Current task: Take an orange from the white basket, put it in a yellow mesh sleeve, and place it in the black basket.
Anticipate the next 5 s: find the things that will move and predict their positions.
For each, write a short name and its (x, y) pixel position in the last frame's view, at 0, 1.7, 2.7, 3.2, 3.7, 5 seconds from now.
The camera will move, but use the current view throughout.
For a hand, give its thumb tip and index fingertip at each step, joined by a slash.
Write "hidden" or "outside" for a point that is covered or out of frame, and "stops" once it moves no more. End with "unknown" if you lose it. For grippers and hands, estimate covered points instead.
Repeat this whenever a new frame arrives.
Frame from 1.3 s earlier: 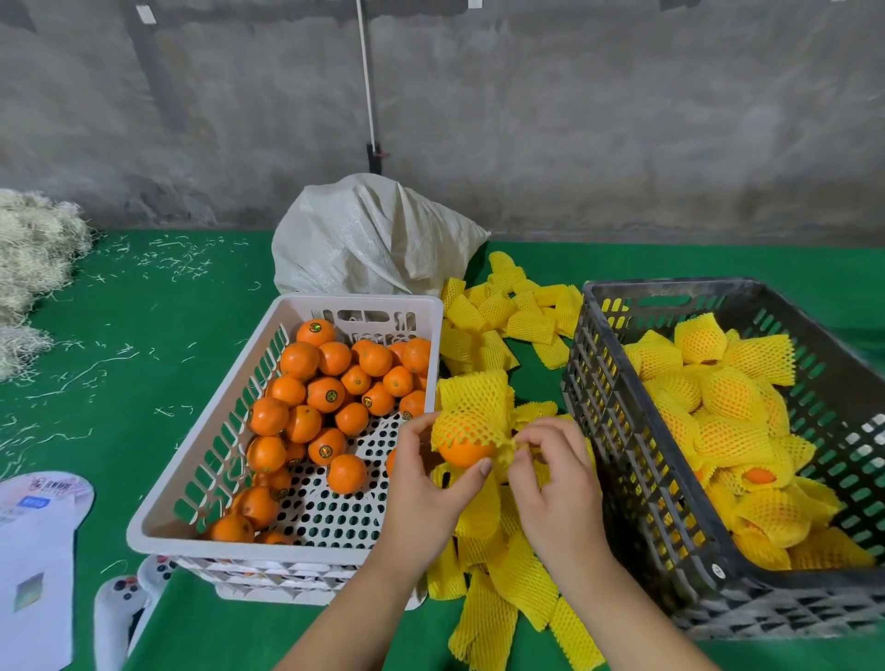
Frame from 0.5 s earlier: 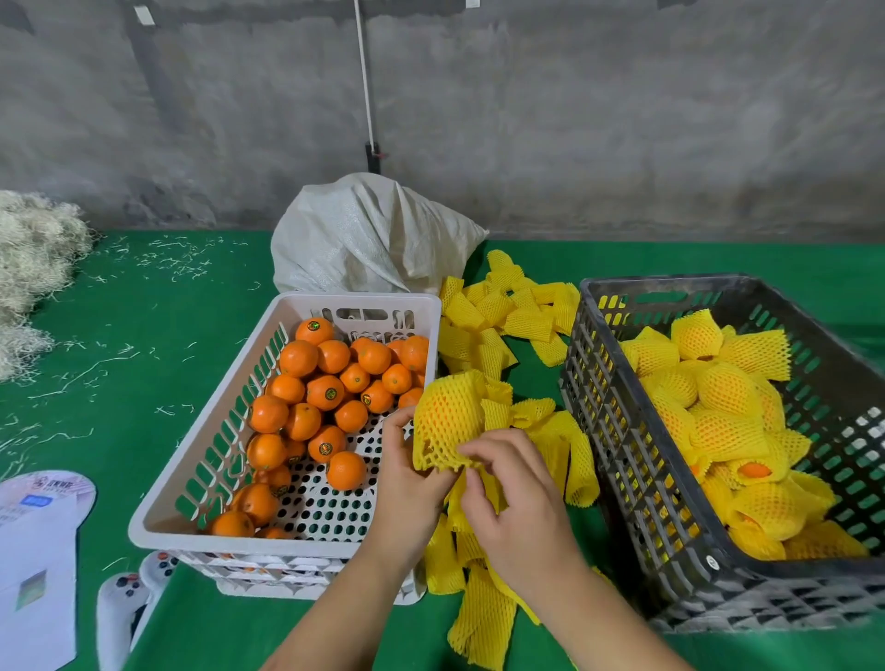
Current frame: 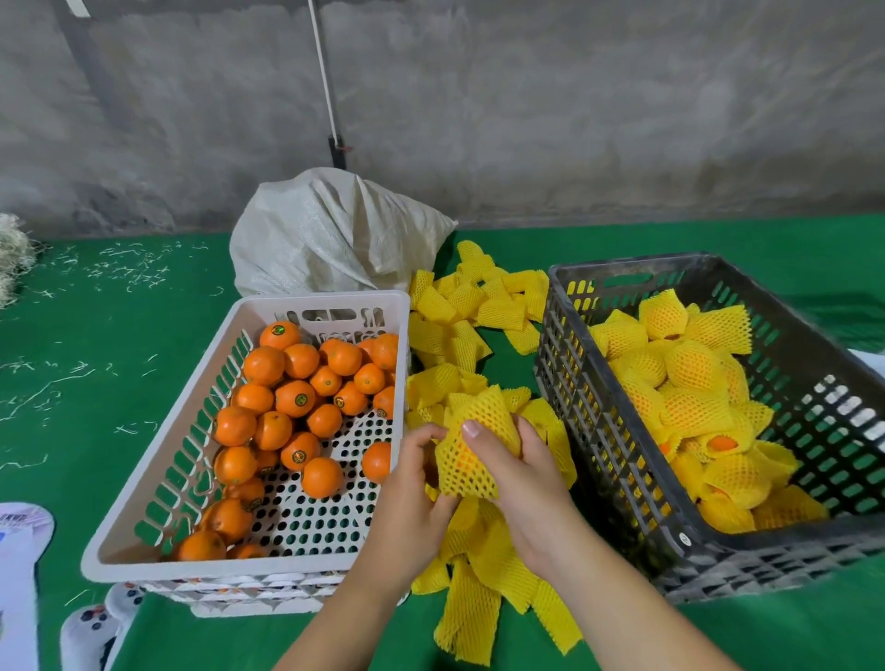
orange: (322, 477) (322, 477) hidden hidden (480, 476) (422, 424)
yellow mesh sleeve: (556, 616) (539, 543) (315, 442) (323, 431) (515, 429) (425, 416)
left hand: (452, 495)/(448, 433) (497, 557)/(490, 517) unknown
right hand: (470, 423)/(487, 396) (534, 534)/(543, 507) (334, 455)/(325, 408) (343, 439)/(330, 403) (502, 432)/(515, 435) (440, 460)/(438, 429)

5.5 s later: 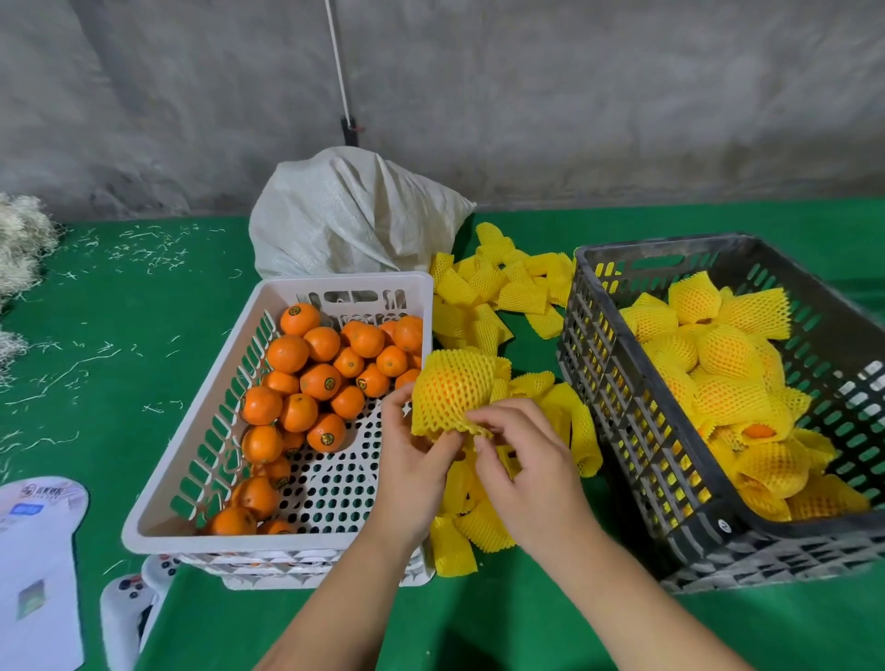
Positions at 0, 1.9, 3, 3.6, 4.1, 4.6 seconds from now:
yellow mesh sleeve: (454, 392) hidden (866, 471) stops
orange: hidden (404, 462) (463, 435) (481, 450) (491, 466) (485, 445)
yellow mesh sleeve: hidden (501, 452) (505, 432) (521, 412) (528, 421) (516, 398)
left hand: (464, 425)/(431, 386) (420, 458)/(404, 423) (478, 424)/(471, 401) (515, 466)/(499, 415) (529, 487)/(516, 426) (516, 477)/(483, 388)
right hand: (475, 438)/(471, 408) (513, 454)/(505, 439) (507, 427)/(511, 410) (543, 410)/(551, 401) (527, 423)/(530, 411) (520, 429)/(515, 416)

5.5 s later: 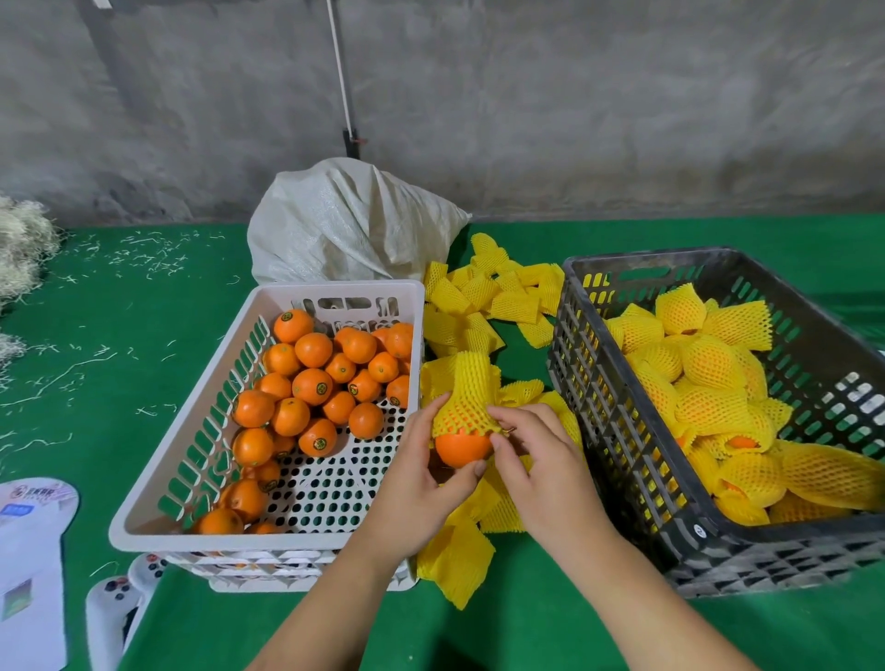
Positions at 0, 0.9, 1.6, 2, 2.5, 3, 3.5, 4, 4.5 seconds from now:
orange: (463, 437) (454, 432) (458, 428) (455, 423) (444, 417) (458, 421) (617, 420) (797, 419) (797, 419)
yellow mesh sleeve: (467, 397) (454, 403) (460, 414) (455, 413) (445, 412) (458, 426) (623, 422) (811, 417) (811, 417)
yellow mesh sleeve: hidden hidden hidden hidden hidden hidden hidden (536, 446) (421, 367)
left hand: (485, 459)/(453, 392) (475, 452)/(437, 392) (478, 458)/(439, 388) (462, 451)/(433, 404) (454, 450)/(423, 396) (470, 463)/(427, 396) (464, 442)/(458, 411) (409, 417)/(417, 401) (402, 408)/(405, 396)
right hand: (496, 436)/(490, 404) (484, 445)/(483, 400) (499, 440)/(483, 402) (475, 452)/(479, 421) (475, 451)/(474, 426) (481, 431)/(492, 398) (607, 376)/(694, 319) (532, 451)/(538, 437) (409, 377)/(410, 355)

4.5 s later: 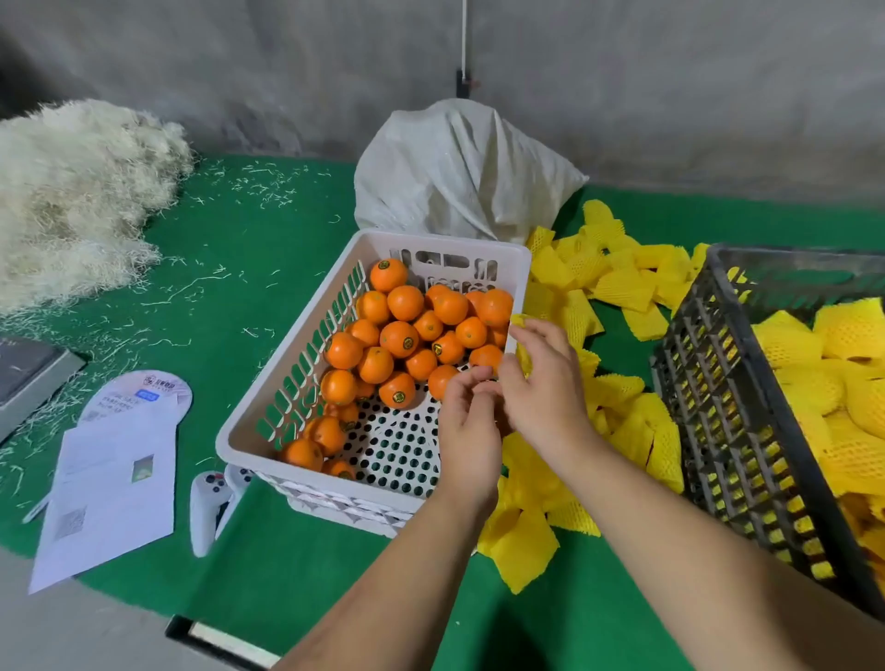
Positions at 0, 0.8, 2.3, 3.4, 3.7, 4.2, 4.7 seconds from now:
orange: (398, 390) (395, 373) (548, 430) (563, 435) (535, 419) (556, 422) (545, 417)
yellow mesh sleeve: (521, 346) (471, 314) (603, 428) (601, 390) (567, 380) (565, 393) (555, 398)
left hand: (494, 386)/(500, 374) (424, 393)/(412, 330) (575, 437)/(566, 404) (587, 459)/(538, 375) (567, 438)/(539, 380) (581, 450)/(553, 374) (573, 441)/(533, 385)
right hand: (507, 355)/(511, 330) (435, 390)/(461, 327) (603, 440)/(612, 427) (596, 412)/(595, 398) (550, 432)/(547, 398) (566, 420)/(574, 381) (569, 428)/(582, 390)

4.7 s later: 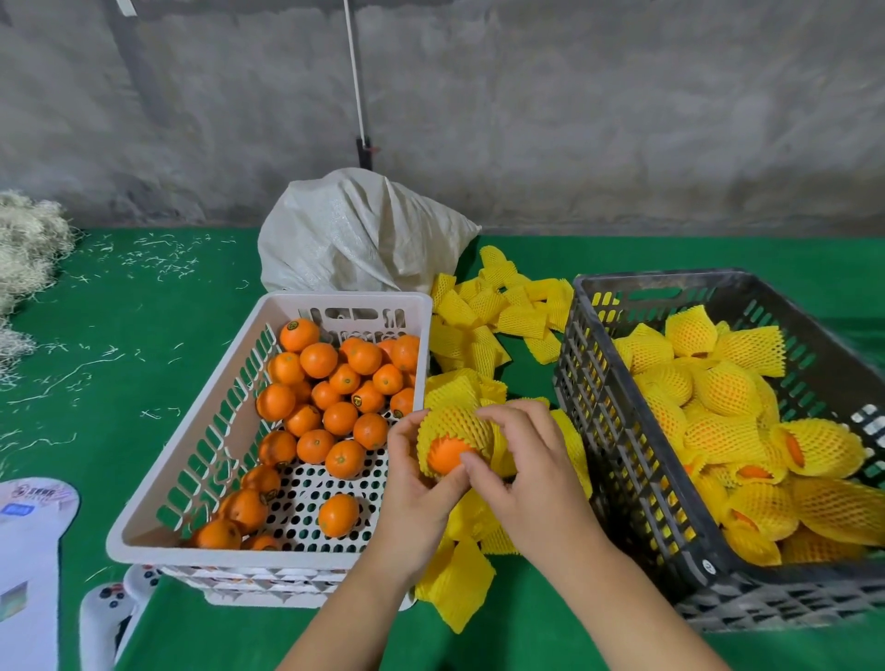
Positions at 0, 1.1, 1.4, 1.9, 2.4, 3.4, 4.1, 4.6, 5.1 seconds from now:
orange: (337, 515) (337, 515) (337, 515) (337, 515) (337, 515) (337, 515) (337, 515) (365, 491) (398, 462)
yellow mesh sleeve: (462, 587) (462, 587) (462, 587) (462, 587) (462, 587) (462, 587) (455, 583) (394, 418) (379, 435)
left hand: (477, 463)/(437, 418) (480, 474)/(443, 418) (465, 457)/(429, 419) (469, 463)/(426, 430) (471, 483)/(434, 415) (463, 490)/(455, 452) (457, 483)/(452, 461) unknown
right hand: (467, 451)/(474, 415) (502, 459)/(496, 427) (483, 461)/(492, 426) (481, 489)/(489, 488) (494, 489)/(492, 483) (695, 441)/(789, 416) outside/(437, 611) (364, 462)/(364, 417) (383, 458)/(368, 437)

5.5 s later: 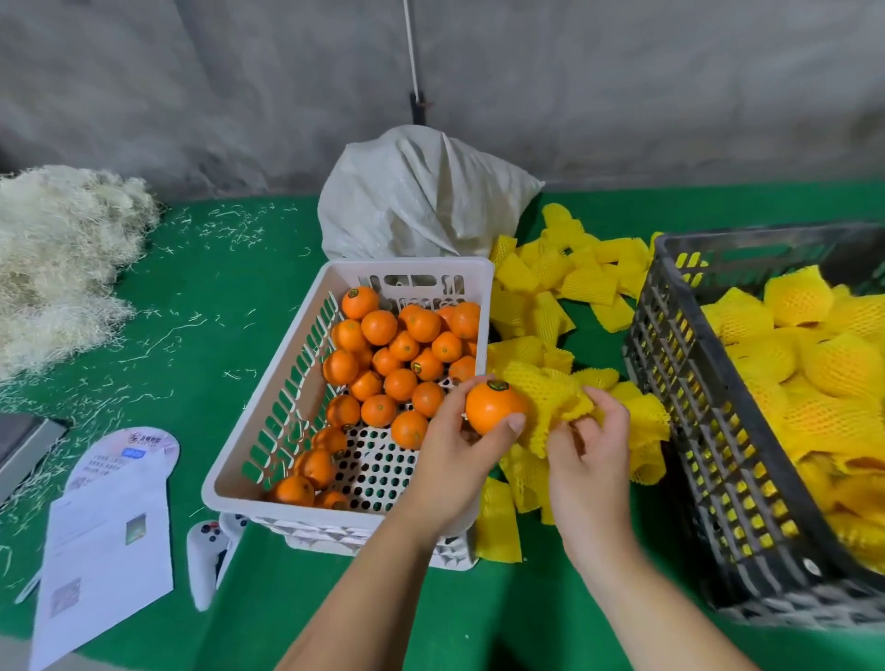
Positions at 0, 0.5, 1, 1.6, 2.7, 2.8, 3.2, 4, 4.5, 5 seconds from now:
orange: (495, 408) (508, 436) (522, 453) (532, 461) (524, 429) (518, 423) (523, 439) hidden hidden hidden
yellow mesh sleeve: (546, 401) (553, 415) (567, 434) (542, 410) (523, 410) (517, 411) (521, 438) hidden hidden hidden
yellow mesh sleeve: (498, 523) (498, 523) (498, 523) (498, 523) (498, 523) (498, 523) (498, 523) (498, 523) (501, 519) (509, 492)
left hand: (519, 415)/(498, 378) (518, 417)/(517, 396) (527, 445)/(538, 418) (536, 449)/(519, 409) (528, 450)/(507, 406) (520, 447)/(505, 412) (525, 470)/(497, 422) (537, 456)/(548, 453) (475, 427)/(492, 411) (417, 423)/(427, 416)
right hand: (551, 420)/(573, 389) (549, 424)/(544, 450) (571, 444)/(572, 427) (563, 459)/(569, 439) (565, 445)/(559, 416) (559, 446)/(552, 426) (547, 441)/(550, 398) (716, 389)/(815, 341) (518, 593)/(493, 566) (510, 477)/(507, 477)

